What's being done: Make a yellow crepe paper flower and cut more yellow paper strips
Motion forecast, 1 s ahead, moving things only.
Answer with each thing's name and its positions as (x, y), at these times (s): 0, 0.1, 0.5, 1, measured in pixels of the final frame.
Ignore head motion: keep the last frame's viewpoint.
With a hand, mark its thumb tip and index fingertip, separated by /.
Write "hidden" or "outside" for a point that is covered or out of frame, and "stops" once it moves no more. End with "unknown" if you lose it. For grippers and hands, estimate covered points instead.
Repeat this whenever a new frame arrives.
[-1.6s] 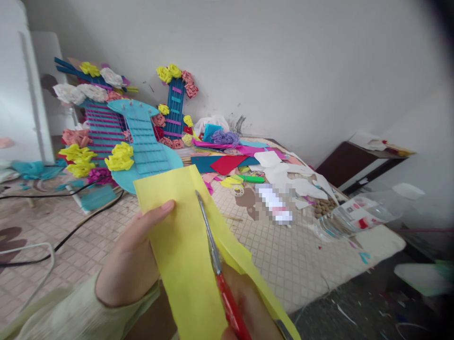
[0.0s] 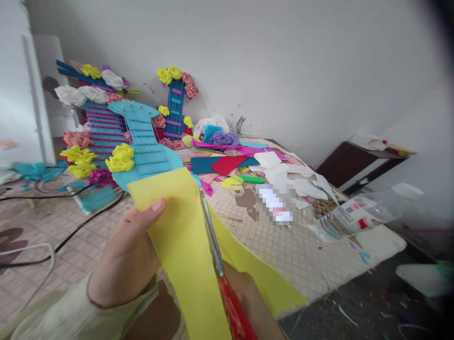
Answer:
long yellow crepe paper strip: (183, 250) (181, 251) (174, 251) (173, 254)
large yellow crepe paper sheet: (248, 264) (248, 266) (238, 261) (237, 263)
left hand: (168, 198)/(169, 174) (167, 196)/(167, 171) (164, 187)/(173, 169) (160, 195)/(163, 170)
right hand: (208, 271)/(204, 303) (209, 270)/(203, 302) (207, 260)/(189, 295) (196, 273)/(196, 302)

